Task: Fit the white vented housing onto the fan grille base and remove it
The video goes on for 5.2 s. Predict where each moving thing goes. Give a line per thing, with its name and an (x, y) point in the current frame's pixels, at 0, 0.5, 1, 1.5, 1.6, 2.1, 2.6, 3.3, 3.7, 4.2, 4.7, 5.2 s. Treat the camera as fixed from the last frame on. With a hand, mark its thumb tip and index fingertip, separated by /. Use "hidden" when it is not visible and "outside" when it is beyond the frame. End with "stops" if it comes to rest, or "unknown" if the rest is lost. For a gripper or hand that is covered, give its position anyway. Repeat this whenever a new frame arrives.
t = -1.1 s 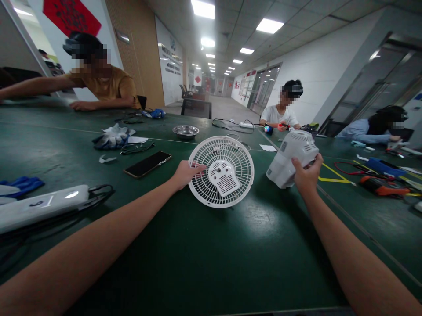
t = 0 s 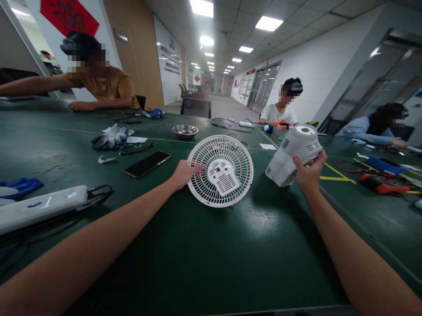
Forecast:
white round fan grille base with motor: (220, 171) (220, 171) (221, 171) (221, 171) (221, 170) (224, 173) (218, 184) (215, 191) (215, 191) stops
small white vented dome housing: (305, 144) (308, 142) (261, 159) (253, 165) (251, 164) (247, 163) (248, 164) (248, 166) (248, 163) (236, 161) (229, 168) (230, 174)
left hand: (205, 166)/(204, 167) (206, 166)/(204, 166) (205, 166)/(204, 167) (205, 166)/(203, 167) (205, 165)/(203, 167) (206, 164)/(204, 167) (192, 151)/(207, 164) (205, 167)/(208, 170) (205, 167)/(207, 170) (206, 169)/(210, 165) (209, 172)/(215, 168) (211, 176)/(220, 169)
right hand: (294, 157)/(315, 147) (295, 157)/(324, 146) (255, 168)/(269, 159) (251, 176)/(260, 169) (252, 172)/(261, 161) (238, 176)/(233, 171) unknown

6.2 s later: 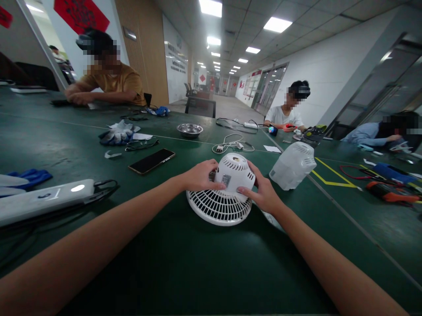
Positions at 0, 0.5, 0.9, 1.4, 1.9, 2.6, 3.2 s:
white round fan grille base with motor: (219, 197) (220, 197) (225, 194) (225, 194) (225, 194) (225, 194) (226, 190)
left hand: (224, 187)/(225, 174) (224, 188)/(224, 174) (227, 191)/(231, 153) (231, 200)/(234, 154) (231, 200)/(234, 156) (234, 196)/(235, 156) (208, 160)/(211, 164)
right hand: (239, 189)/(246, 159) (238, 190)/(246, 159) (242, 196)/(248, 162) (242, 199)/(246, 165) (244, 200)/(244, 166) (239, 193)/(248, 164) (242, 192)/(253, 159)

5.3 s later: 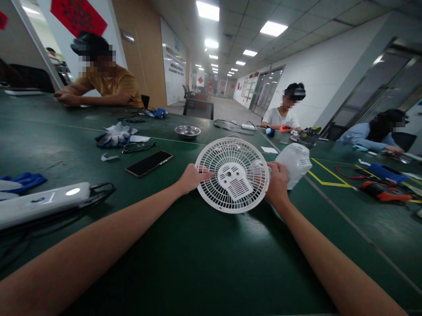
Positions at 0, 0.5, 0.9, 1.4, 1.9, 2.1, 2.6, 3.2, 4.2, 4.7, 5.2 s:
white round fan grille base with motor: (232, 176) (231, 175) (231, 177) (221, 186) stops
small white vented dome housing: (260, 174) (260, 175) (260, 175) (260, 175) (260, 175) (260, 175) (260, 175) hidden (309, 147) (252, 163) (253, 165)
tall white plastic fan body: (292, 164) (292, 164) (292, 164) (292, 164) (290, 164) (290, 163) (301, 150) (275, 160) (286, 165) stops
left hand: (214, 174)/(211, 175) (214, 174)/(211, 173) (197, 153)/(208, 165) (207, 167)/(211, 168) stops
right hand: (258, 172)/(263, 165) (246, 176)/(238, 177) (247, 175)/(257, 162) (248, 177)/(254, 165) (281, 171)/(303, 164) (276, 173)/(295, 169) (286, 160)/(308, 158) (269, 166)/(286, 161) (298, 161)/(320, 154) (256, 172)/(263, 164) (255, 173)/(254, 173)

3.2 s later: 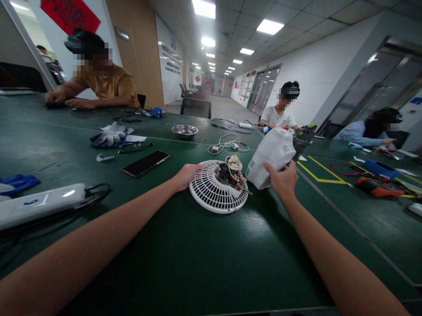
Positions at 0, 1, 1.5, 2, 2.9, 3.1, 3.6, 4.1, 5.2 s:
white round fan grille base with motor: (219, 185) (218, 185) (218, 186) (218, 185) (215, 193) (215, 197) (217, 198) (216, 198) (212, 200)
small white vented dome housing: hidden (304, 145) (248, 161) (249, 164) (233, 171) (229, 174) (229, 175) (227, 177) (224, 177)
tall white plastic fan body: (271, 158) (282, 163) stops
left hand: (204, 166)/(207, 168) (203, 166)/(206, 168) (204, 166)/(207, 167) (205, 167)/(206, 165) (216, 179)/(220, 171) (216, 180)/(219, 176) (215, 188)/(221, 171) (218, 192)/(219, 174) (216, 191)/(218, 175)
right hand: (266, 164)/(282, 159) (293, 159)/(315, 151) (253, 170)/(260, 162) (252, 171)/(251, 172) (237, 188)/(241, 164) (234, 192)/(238, 164) (236, 192)/(240, 161) (231, 192)/(236, 164) (227, 192)/(233, 166)

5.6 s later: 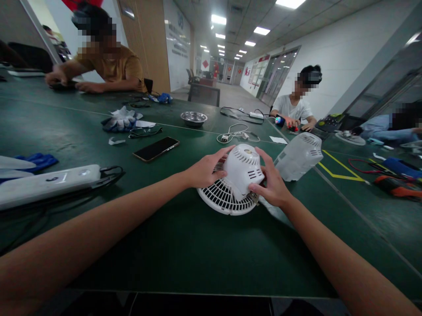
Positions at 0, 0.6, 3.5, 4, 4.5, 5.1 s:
white round fan grille base with motor: (228, 186) (228, 186) (237, 164) stops
small white vented dome housing: (243, 169) (239, 167) (270, 163) stops
tall white plastic fan body: (299, 156) (299, 156) (301, 154) (298, 153) (297, 152) (314, 140)
left hand: (228, 174)/(236, 145) (232, 193)/(238, 144) (217, 162)/(214, 163) stops
right hand: (246, 184)/(255, 149) (245, 190)/(248, 154) (281, 157)/(293, 146) (288, 160)/(309, 154) (287, 160)/(306, 157) (292, 153)/(316, 151)

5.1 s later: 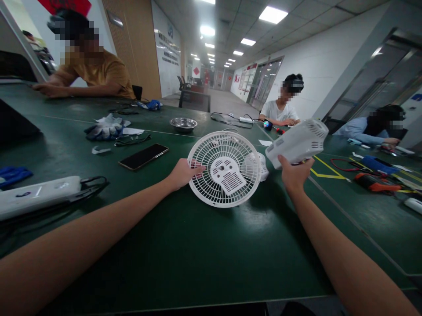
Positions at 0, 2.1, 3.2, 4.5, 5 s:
small white vented dome housing: (259, 167) hidden (254, 154) (249, 159) hidden
tall white plastic fan body: (296, 144) (285, 157) stops
right hand: (278, 157)/(299, 154) (289, 155)/(303, 151) (248, 169)/(257, 158) (241, 170)/(234, 174) unknown

